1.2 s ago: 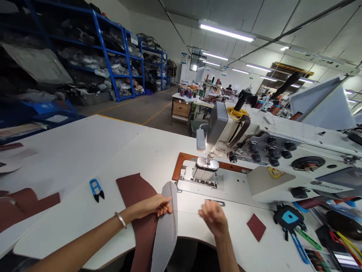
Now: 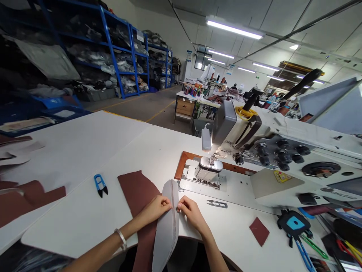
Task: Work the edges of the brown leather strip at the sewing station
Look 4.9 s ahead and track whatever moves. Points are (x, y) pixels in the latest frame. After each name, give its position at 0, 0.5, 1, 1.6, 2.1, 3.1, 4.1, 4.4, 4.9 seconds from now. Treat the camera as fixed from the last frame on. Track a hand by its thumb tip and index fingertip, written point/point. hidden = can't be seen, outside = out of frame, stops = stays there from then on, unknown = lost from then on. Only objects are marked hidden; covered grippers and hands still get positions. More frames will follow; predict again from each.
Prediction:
light grey fabric panel: (167, 227) (167, 226) (171, 226) (172, 225) (172, 223) (174, 219) (177, 223) (176, 222) (169, 220)
brown leather piece: (143, 209) (143, 209) (143, 209) (143, 209) (143, 209) (143, 209) (143, 209) (143, 209) (147, 202)
left hand: (171, 206)/(169, 209) (169, 205)/(170, 209) (180, 206)/(182, 204) (195, 210)/(195, 206) (196, 206)/(194, 204) (182, 192)/(177, 196) (206, 183)/(201, 186) (206, 185)/(202, 189) (200, 182)/(198, 186)
right hand: (179, 204)/(180, 208) (179, 206)/(181, 210) (195, 204)/(195, 209) (200, 204)/(199, 208) (199, 203)/(199, 207) (196, 194)/(197, 200) (189, 210)/(192, 216) (184, 197)/(186, 205) (183, 197)/(185, 205)

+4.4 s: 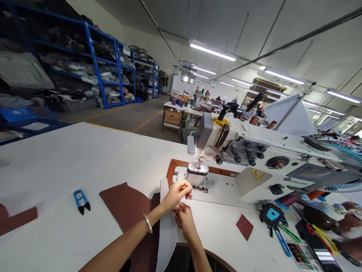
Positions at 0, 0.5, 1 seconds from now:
light grey fabric panel: (167, 228) (160, 227) (157, 227)
brown leather piece: (135, 216) (138, 209) (137, 209)

